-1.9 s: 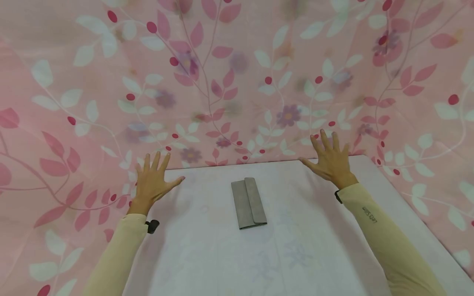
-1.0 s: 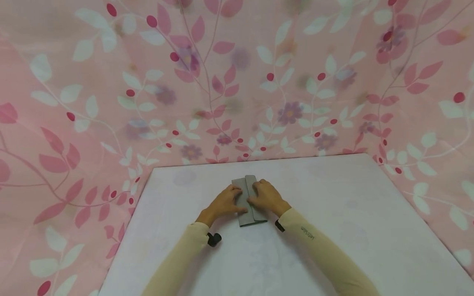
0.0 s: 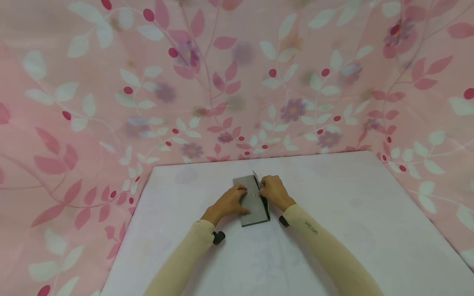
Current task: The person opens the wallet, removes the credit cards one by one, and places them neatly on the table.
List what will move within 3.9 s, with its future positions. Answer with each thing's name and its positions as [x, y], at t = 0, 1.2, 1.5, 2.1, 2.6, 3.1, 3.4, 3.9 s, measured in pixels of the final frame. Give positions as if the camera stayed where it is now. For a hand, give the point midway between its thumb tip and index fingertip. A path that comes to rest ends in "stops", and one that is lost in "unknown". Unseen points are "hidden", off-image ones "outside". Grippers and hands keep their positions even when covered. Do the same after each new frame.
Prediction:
gray folding wallet: [252, 201] [250, 200] [244, 201] stops
black VIP card: hidden hidden hidden hidden hidden [261, 188] [271, 184] [292, 184]
left hand: [247, 203] [229, 192] [217, 197] stops
right hand: [262, 192] [267, 193] [266, 192] [257, 190] [256, 195] [261, 190] [277, 184] [299, 184]

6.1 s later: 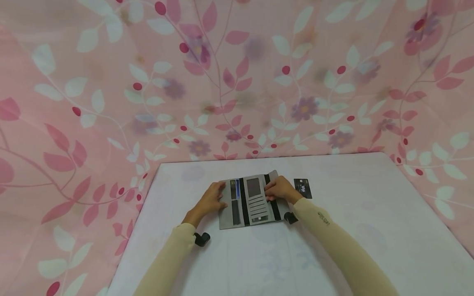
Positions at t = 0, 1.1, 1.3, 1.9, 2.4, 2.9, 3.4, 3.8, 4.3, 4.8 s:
pale lavender card: hidden [271, 193] [277, 190] [319, 187] stops
right hand: [264, 192] [273, 189] [282, 184] [323, 182] [323, 185] [312, 181] [252, 180] [242, 195] [237, 195] [236, 196]

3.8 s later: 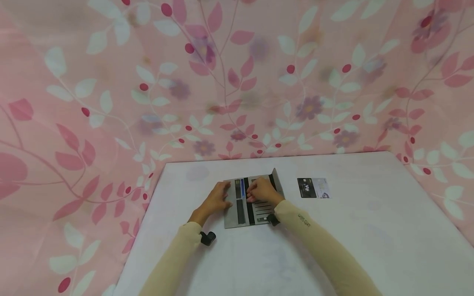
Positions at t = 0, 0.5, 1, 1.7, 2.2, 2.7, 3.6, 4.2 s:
black VIP card: hidden [244, 187] [244, 188] [249, 190] [262, 190] [295, 177] [338, 187] [336, 187]
right hand: [246, 194] [242, 194] [241, 195] [249, 194] [268, 187] [300, 175] [344, 186] [338, 185]

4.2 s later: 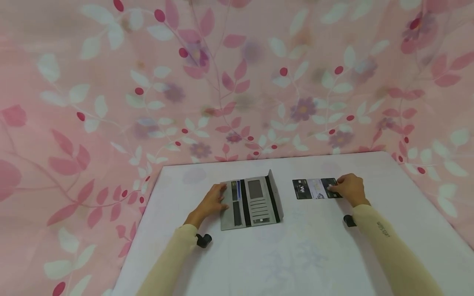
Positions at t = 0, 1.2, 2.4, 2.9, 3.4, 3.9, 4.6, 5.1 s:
blue card: [238, 190] [239, 190] [239, 189] [238, 189] [252, 186] [280, 174] [347, 185] [348, 186]
right hand: [333, 186] [239, 187] [237, 189] [237, 189] [257, 182] [286, 170] [355, 182] [355, 184]

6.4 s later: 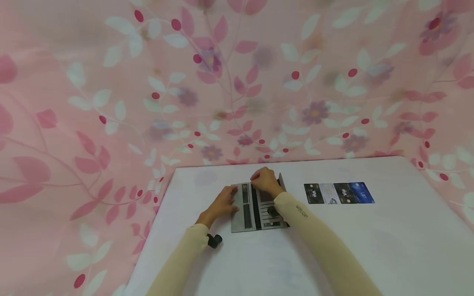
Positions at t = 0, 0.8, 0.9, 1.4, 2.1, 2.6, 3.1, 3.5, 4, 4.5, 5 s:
black VIP card: hidden [246, 193] [246, 193] [247, 192] [260, 186] [294, 191] [315, 211] [318, 213] [321, 214] [319, 215] [315, 210]
right hand: [251, 181] [246, 190] [246, 190] [247, 189] [264, 181] [300, 186] [320, 205] [323, 209] [326, 212] [319, 206] [313, 216]

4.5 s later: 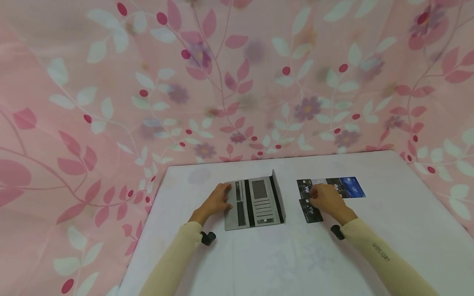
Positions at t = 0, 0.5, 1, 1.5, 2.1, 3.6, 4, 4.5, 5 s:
black VIP card: [238, 191] [238, 191] [238, 191] [238, 191] [239, 191] [250, 185] [273, 185] [318, 197] [337, 212]
right hand: [311, 202] [305, 212] [302, 204] [245, 186] [238, 190] [254, 183] [279, 184] [322, 196] [344, 210]

